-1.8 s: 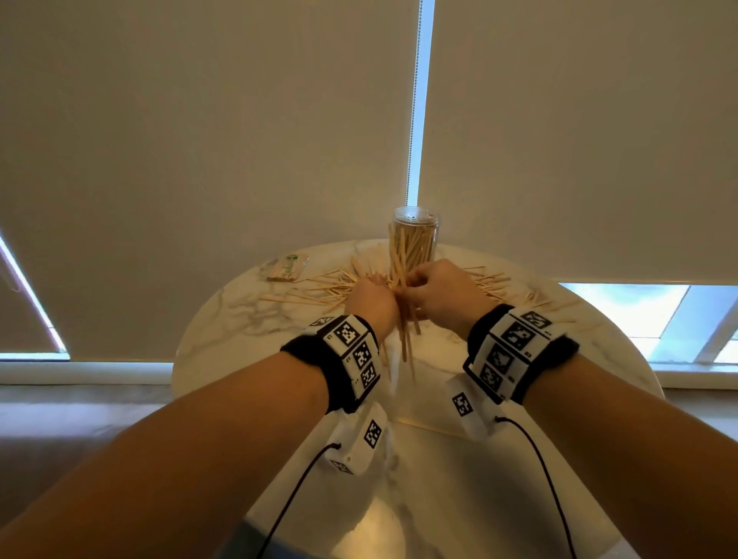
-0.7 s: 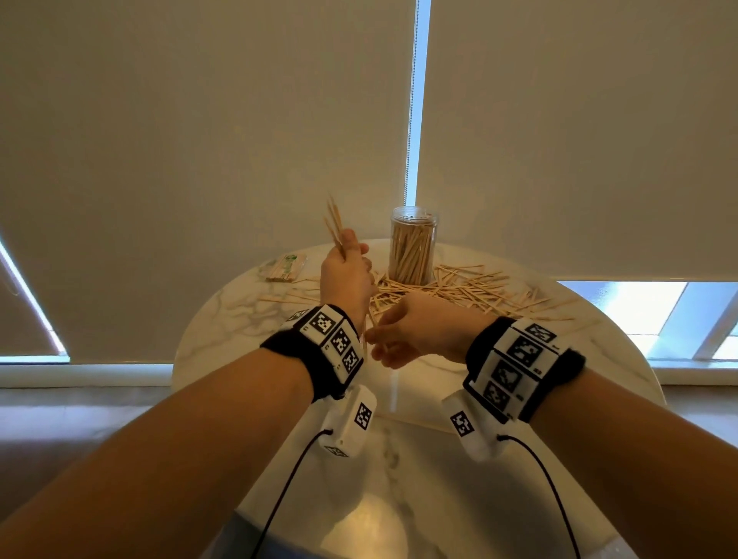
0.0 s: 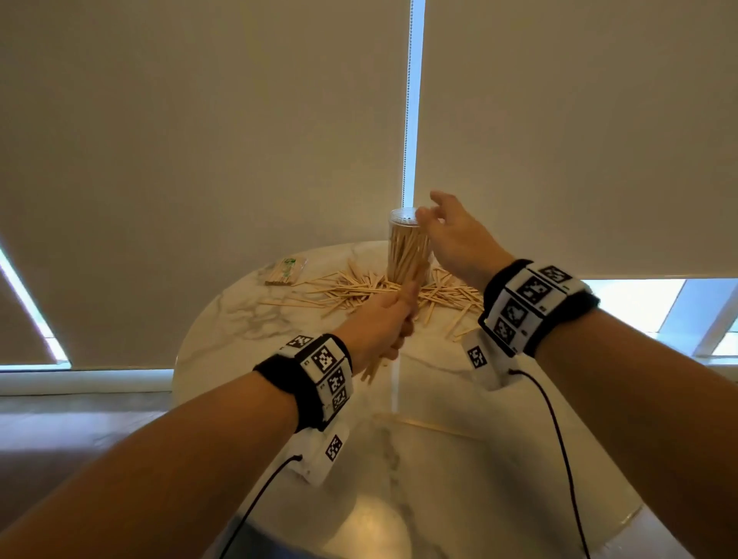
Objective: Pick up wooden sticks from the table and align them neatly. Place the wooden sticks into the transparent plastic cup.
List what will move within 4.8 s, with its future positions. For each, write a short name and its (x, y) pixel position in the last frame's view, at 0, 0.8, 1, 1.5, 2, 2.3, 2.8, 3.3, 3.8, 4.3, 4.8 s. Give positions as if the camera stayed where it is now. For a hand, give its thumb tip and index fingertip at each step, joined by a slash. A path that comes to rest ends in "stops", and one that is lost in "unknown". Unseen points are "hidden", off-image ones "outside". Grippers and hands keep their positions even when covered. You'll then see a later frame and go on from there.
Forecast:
small bundle of wooden sticks: (400, 309) (349, 339) (344, 333) (323, 316) (371, 314) (357, 302) (378, 281) (382, 298) (407, 317) (402, 303) (433, 199)
single wooden stick: (438, 429) (427, 420) (408, 353) hidden hidden hidden hidden hidden hidden hidden hidden
left hand: (416, 279)/(412, 316) (351, 367)/(349, 357) (341, 346)/(336, 352) (333, 284)/(339, 295) (391, 273)/(395, 306) (358, 259)/(373, 288) (391, 270)/(411, 288) (355, 233)/(375, 255) (426, 292)/(407, 317) (397, 275)/(396, 294) (384, 200)/(380, 225)
right hand: (419, 208)/(423, 204) (417, 415)/(432, 416) (402, 346)/(419, 367) (388, 342)/(400, 339) (379, 317)/(374, 324) (363, 311)/(375, 318) (380, 300)/(371, 306) (386, 312)/(398, 322) (411, 338)/(424, 331) (383, 318)/(411, 314) (432, 194)/(452, 224)

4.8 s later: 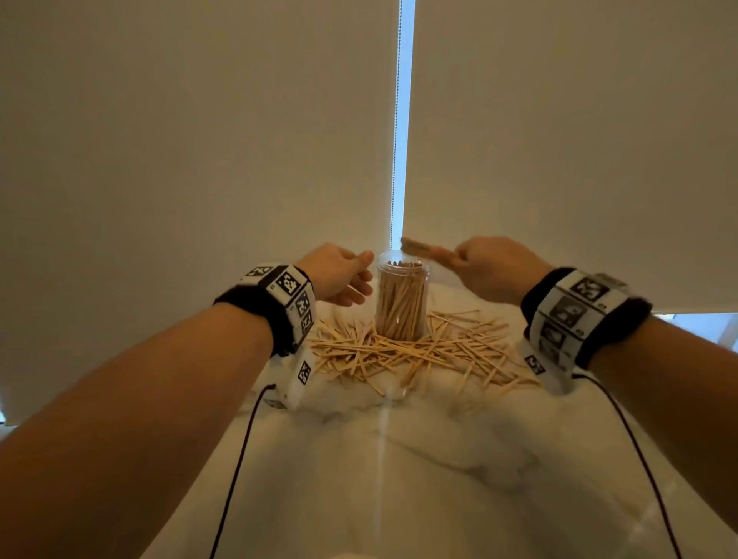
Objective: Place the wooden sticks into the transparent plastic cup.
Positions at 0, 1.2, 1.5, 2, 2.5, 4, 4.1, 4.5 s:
small bundle of wooden sticks: (432, 252) (399, 283) hidden hidden hidden hidden hidden hidden
thick bundle of wooden sticks: (409, 352) (409, 352) (409, 352) (409, 352) (409, 366) hidden (386, 406) (344, 403)
left hand: (372, 251)/(368, 278) (408, 296)/(380, 257) (412, 305)/(374, 263) (343, 341)/(308, 346) (412, 366)/(373, 336) unknown
right hand: (431, 247)/(455, 282) (401, 265)/(393, 266) (399, 241)/(406, 253) (527, 349)/(540, 349) (417, 357)/(449, 367) unknown

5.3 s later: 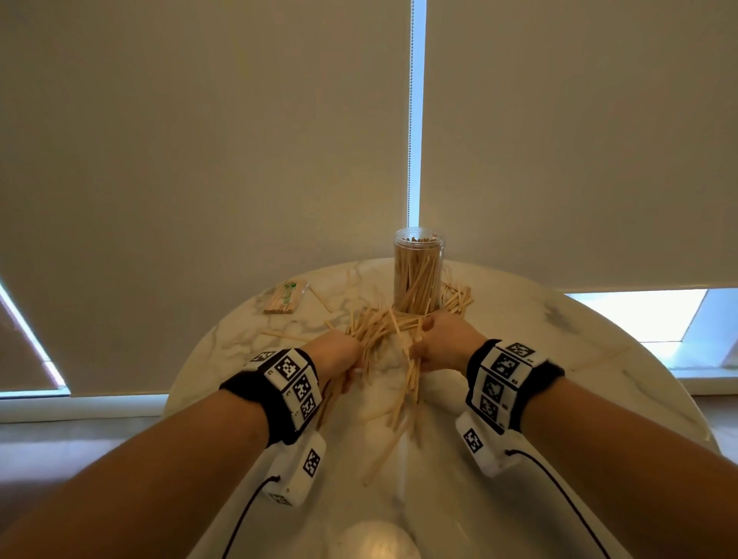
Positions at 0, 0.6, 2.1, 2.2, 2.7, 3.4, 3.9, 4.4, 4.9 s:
thick bundle of wooden sticks: (352, 352) (354, 343) (389, 281) (388, 284) (373, 280) (354, 251) (427, 270) (442, 265) (437, 262)
left hand: (354, 363)/(360, 371) (361, 350)/(369, 343) (387, 267)/(391, 269) (385, 269)/(382, 270) (389, 267)/(386, 273) (368, 234)/(368, 244) (452, 288)/(456, 279) (470, 281)/(459, 288) (466, 277)/(456, 288)
right hand: (411, 359)/(416, 348) (407, 325)/(408, 302) (391, 299)/(396, 316) (390, 300)/(394, 317) (385, 301)/(390, 317) (396, 293)/(401, 300) (425, 261)/(430, 251) (468, 209)/(510, 159) (456, 218)/(463, 204)

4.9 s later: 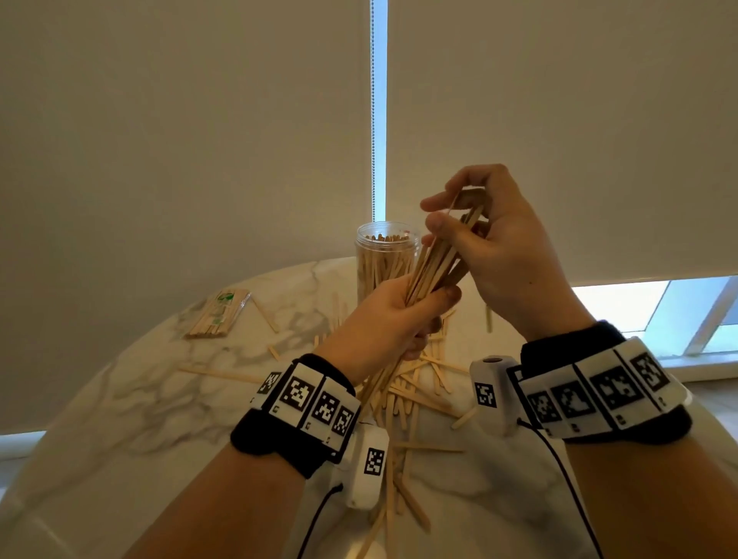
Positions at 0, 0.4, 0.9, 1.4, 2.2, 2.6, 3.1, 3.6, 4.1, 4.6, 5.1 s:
thick bundle of wooden sticks: (424, 288) (425, 285) (349, 271) (328, 256) (322, 244) (353, 241) (363, 241) (377, 267) (387, 291) (407, 306) (409, 294)
left hand: (457, 295)/(442, 309) (454, 288)/(453, 294) (361, 233)/(368, 246) (325, 221)/(334, 228) (329, 217)/(337, 227) (374, 229)/(403, 235) (392, 241)/(417, 244) (328, 199)/(323, 216) (330, 211)/(321, 206) (437, 282)/(422, 307) (408, 269)/(409, 273)
right hand: (442, 209)/(452, 188) (459, 205)/(435, 203) (392, 262)/(405, 232) (353, 320)/(362, 316) (360, 326)/(366, 282) (376, 295)/(379, 289) (381, 295)/(388, 306) (385, 303)/(396, 317) (391, 328)/(399, 326) (414, 333)/(425, 321) (405, 314)/(414, 312)

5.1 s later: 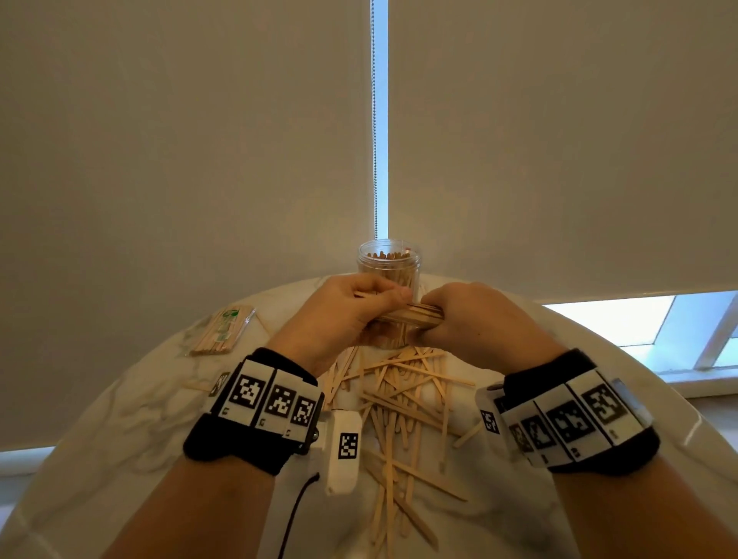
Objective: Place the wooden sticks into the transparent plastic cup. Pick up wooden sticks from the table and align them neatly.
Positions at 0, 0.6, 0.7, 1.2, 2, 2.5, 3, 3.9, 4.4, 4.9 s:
thick bundle of wooden sticks: (409, 312) (412, 325) (412, 320) (406, 299) (383, 312) (421, 231) (391, 267) (391, 281) hidden hidden
left hand: (407, 288)/(408, 292) (422, 297)/(416, 314) (418, 294)/(411, 310) (384, 269)/(395, 288) (355, 262)/(376, 285) (383, 283)/(339, 247) (408, 284)/(363, 245) (394, 293)/(353, 246) (251, 353)/(245, 360) (259, 422)/(255, 411)
right hand: (405, 331)/(415, 329) (413, 344)/(413, 325) (409, 339)/(412, 322) (405, 323)/(429, 310) (375, 294)/(406, 329) (418, 209)/(451, 251) (370, 244)/(410, 235) (367, 243)/(379, 259) (538, 350)/(562, 363) (538, 405)/(539, 391)

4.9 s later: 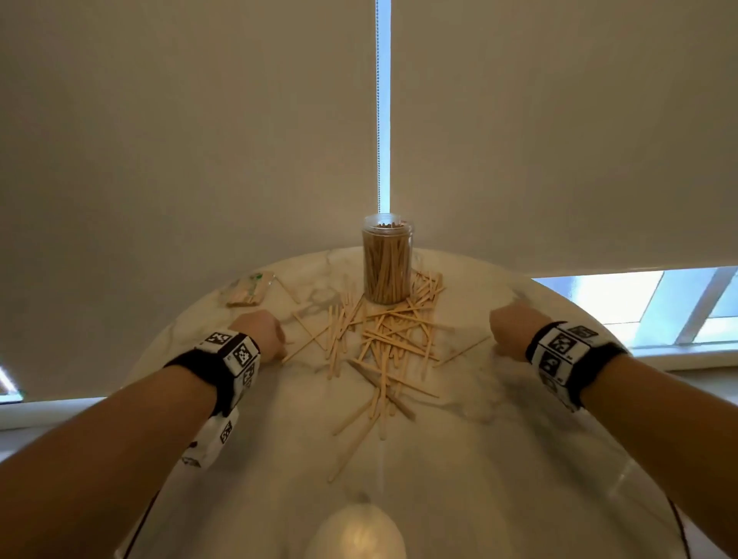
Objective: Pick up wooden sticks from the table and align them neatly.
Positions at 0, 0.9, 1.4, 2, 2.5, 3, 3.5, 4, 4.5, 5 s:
thin bundle of wooden sticks: (386, 342) (375, 354) (377, 341) (375, 334) (374, 325) (384, 318) (339, 287) (349, 276) (311, 283) (345, 302)
left hand: (284, 350)/(280, 344) (380, 343)/(352, 325) (377, 365)/(356, 356) (346, 350)/(339, 343) (353, 350)/(365, 353) (362, 341)/(353, 356) (351, 279)/(361, 287) (360, 274)/(372, 288) (312, 269)/(323, 275) (342, 273)/(361, 277)
right hand: (496, 338)/(499, 330) (394, 381)/(401, 387) (391, 410)/(399, 416) (405, 383)/(403, 353) (391, 323)/(387, 301) (427, 295)/(424, 301) (389, 297)/(391, 303) (386, 276)/(380, 276) (374, 275)/(374, 277) (355, 297)/(362, 288)

